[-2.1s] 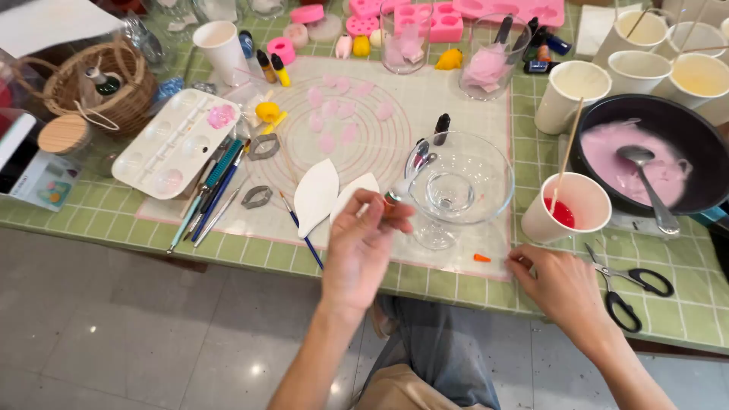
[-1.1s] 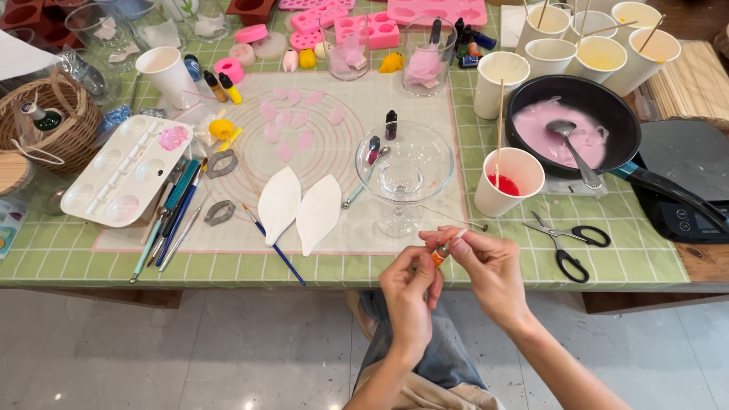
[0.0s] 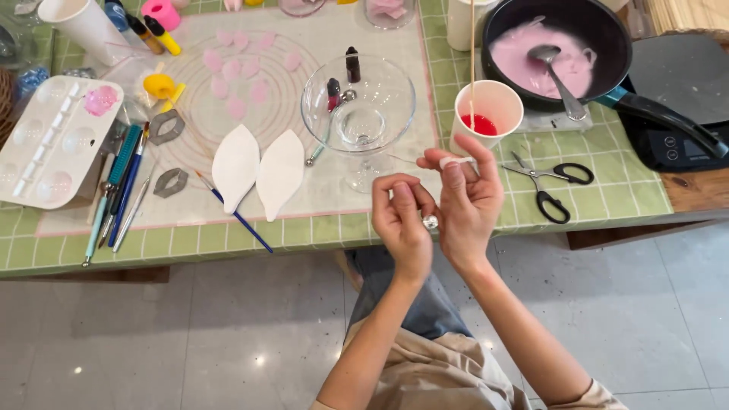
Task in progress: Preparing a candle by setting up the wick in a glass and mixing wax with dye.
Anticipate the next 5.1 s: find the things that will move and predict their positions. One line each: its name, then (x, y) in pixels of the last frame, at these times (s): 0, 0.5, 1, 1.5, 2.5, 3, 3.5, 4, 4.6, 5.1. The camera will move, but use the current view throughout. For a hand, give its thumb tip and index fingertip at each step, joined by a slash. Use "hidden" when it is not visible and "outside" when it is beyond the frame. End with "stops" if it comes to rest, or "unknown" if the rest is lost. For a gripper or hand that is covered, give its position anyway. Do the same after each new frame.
small glue tube: (429, 221) (416, 224) (429, 214) (367, 196) (379, 189) (387, 193) (400, 199) (403, 203) (404, 204) (408, 211)
black-handled scissors: (548, 183) (548, 183) (548, 183) (548, 183) (573, 192) (548, 227) (462, 241) (465, 234) stops
small white tissue wad: (452, 163) hidden hidden hidden (475, 172) stops
left hand: (401, 185)/(414, 186) (383, 189)/(403, 187) (406, 184)/(431, 183) (370, 204)/(376, 188) (387, 190)/(396, 182) (394, 195)/(404, 189) (409, 202)/(417, 195) (409, 209)/(419, 198) (401, 208)/(419, 198) (408, 214)/(416, 208)
right hand: (451, 164)/(454, 140) (449, 232)/(453, 220) (435, 230)/(435, 206) (467, 188)/(469, 179) (589, 211)/(600, 190) (562, 253)/(532, 253) (485, 227)/(475, 279) (478, 214)/(487, 275) (480, 194)/(493, 266) (455, 236)/(513, 254)

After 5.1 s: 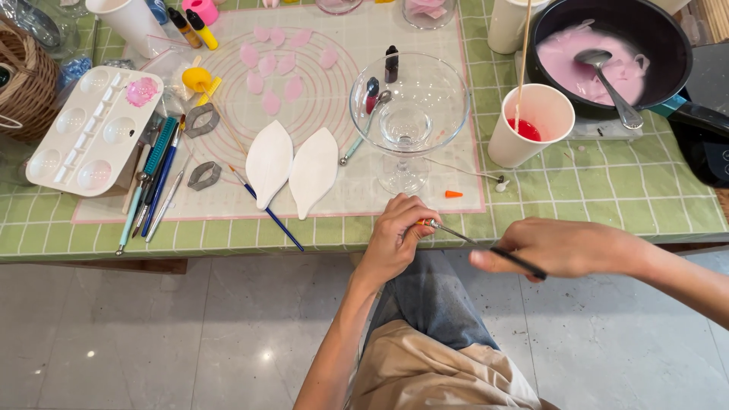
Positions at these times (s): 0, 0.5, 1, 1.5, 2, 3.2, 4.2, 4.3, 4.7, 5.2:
small glue tube: (427, 223) (427, 218) (412, 211) (380, 199) (375, 213) (347, 96) hidden hidden hidden hidden
black-handled scissors: (490, 249) (489, 238) (526, 227) (589, 228) (610, 206) (582, 201) stops
left hand: (427, 227)/(436, 221) (422, 222)/(438, 217) (421, 213)/(424, 209) (393, 203)/(397, 184) (383, 221)/(386, 205) (348, 107)/(349, 88) (376, 119)/(374, 115) (380, 119)/(376, 120) (383, 125)/(382, 126) (397, 123)/(390, 129)
right hand: (476, 252)/(534, 274) (488, 207)/(522, 270) (504, 218)/(558, 256) (566, 265)/(613, 210) (614, 240)/(652, 198) (489, 193)/(487, 181) (420, 189)/(420, 182) (420, 193)/(426, 188) (420, 195)/(423, 189) (417, 192)/(419, 184)

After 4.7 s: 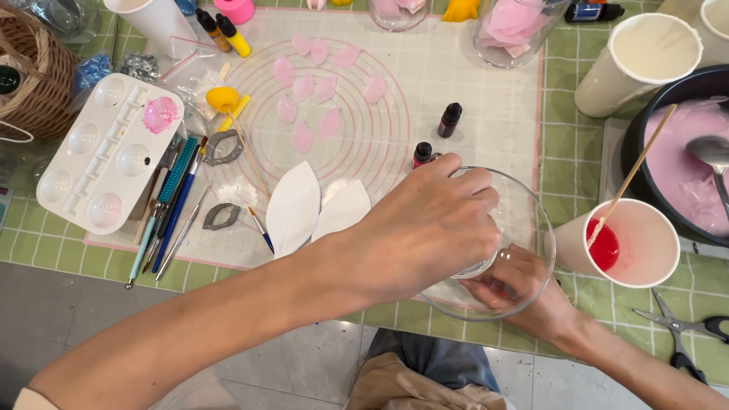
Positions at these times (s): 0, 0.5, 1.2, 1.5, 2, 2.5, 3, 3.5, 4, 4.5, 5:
small glue tube: hidden hidden hidden hidden hidden hidden hidden hidden hidden (398, 200) outside
stemmed glass bowl: (483, 245) (480, 242) (476, 241) (473, 245) (455, 262) (458, 260) (468, 253) (469, 253) (467, 250) (465, 261) (457, 292)
left hand: (453, 242)/(452, 247) (473, 243)/(461, 250) (452, 253)/(463, 240) (448, 259)/(456, 249) (451, 267)/(466, 248) (452, 269)/(464, 248) (419, 273)/(430, 262) (441, 276)/(461, 255) (451, 275)/(467, 258) (365, 189)/(389, 215) outside
right hand: (473, 288)/(479, 281) (471, 283)/(475, 274) (460, 281)/(477, 250) (437, 276)/(451, 219) (439, 270)/(444, 246) (443, 266)/(441, 250) (441, 270)/(444, 253) (451, 270)/(450, 249) (456, 269)/(448, 245) (437, 285)/(435, 255) (560, 364)/(562, 339)

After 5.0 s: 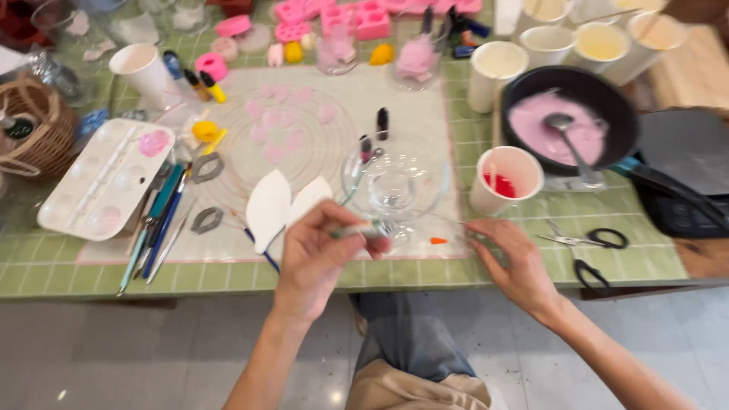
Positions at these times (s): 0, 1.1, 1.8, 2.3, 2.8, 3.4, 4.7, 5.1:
small glue tube: (362, 230) (446, 244) (503, 244) (616, 236) (695, 232) outside hidden hidden
small white tissue wad: hidden hidden hidden (623, 256) (703, 257) outside hidden hidden
left hand: (357, 242)/(357, 225) (437, 252)/(439, 245) (506, 251)/(499, 248) (599, 254)/(621, 246) (676, 237)/(681, 244) (680, 257)/(691, 265) (560, 285)/(569, 285) (325, 315)/(331, 312)
right hand: (477, 245)/(471, 223) (484, 242)/(488, 236) (513, 261)/(498, 244) (623, 249)/(602, 243) (697, 243)/(676, 238) outside unknown

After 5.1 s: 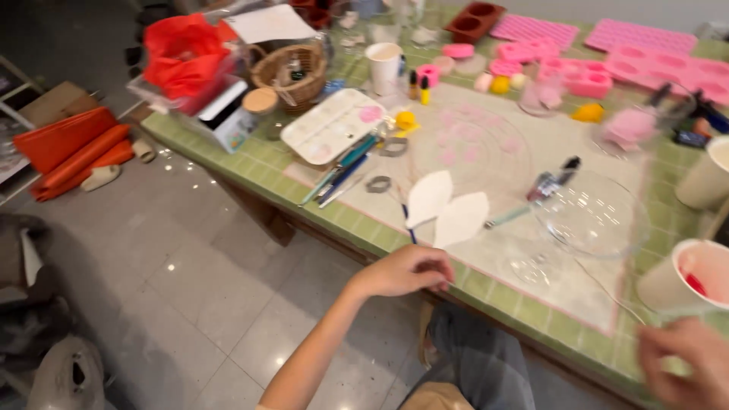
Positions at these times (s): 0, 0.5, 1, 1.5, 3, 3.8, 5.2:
white sheet of adhesive dots: (269, 24) (269, 24) (269, 24) (269, 15) (370, 64) (332, 51) (261, 15)
small round adhesive dot: hidden hidden hidden hidden hidden (324, 98) (410, 160)
left hand: (445, 282)/(450, 284) (264, 181)/(266, 179) (265, 49)/(264, 43) (268, 49)/(258, 37) (304, 104)/(310, 102) (323, 108)/(327, 113) outside
right hand: (643, 348)/(660, 368) (425, 252)/(421, 245) (386, 134)/(384, 133) (386, 126)/(384, 125) (427, 116)/(495, 82) (334, 116)/(332, 99) (421, 164)/(405, 165)

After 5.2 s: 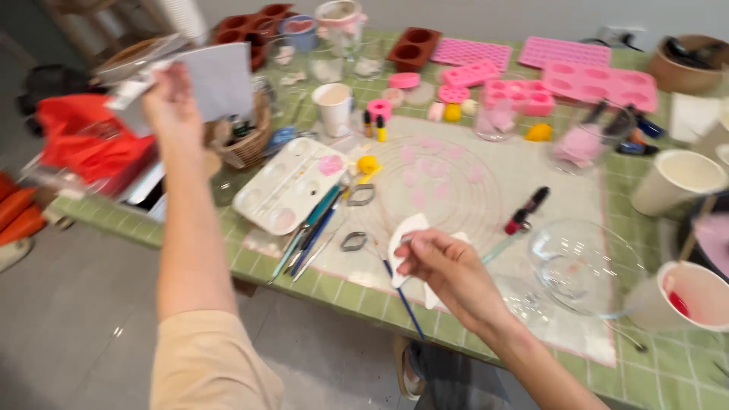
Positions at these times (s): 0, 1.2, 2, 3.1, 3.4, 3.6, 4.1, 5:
candle wick with metal tab: (615, 329) (615, 329) outside outside outside outside outside outside
white sheet of adhesive dots: (199, 82) (314, 107) hidden hidden hidden hidden hidden hidden
small round adhesive dot: (408, 238) (594, 375) outside outside outside outside outside outside
left hand: (152, 70)/(156, 65) (539, 342)/(556, 339) outside/(716, 409) outside outside outside outside outside
right hand: (421, 242)/(403, 244) (615, 383)/(599, 380) outside outside/(713, 409) outside outside outside outside

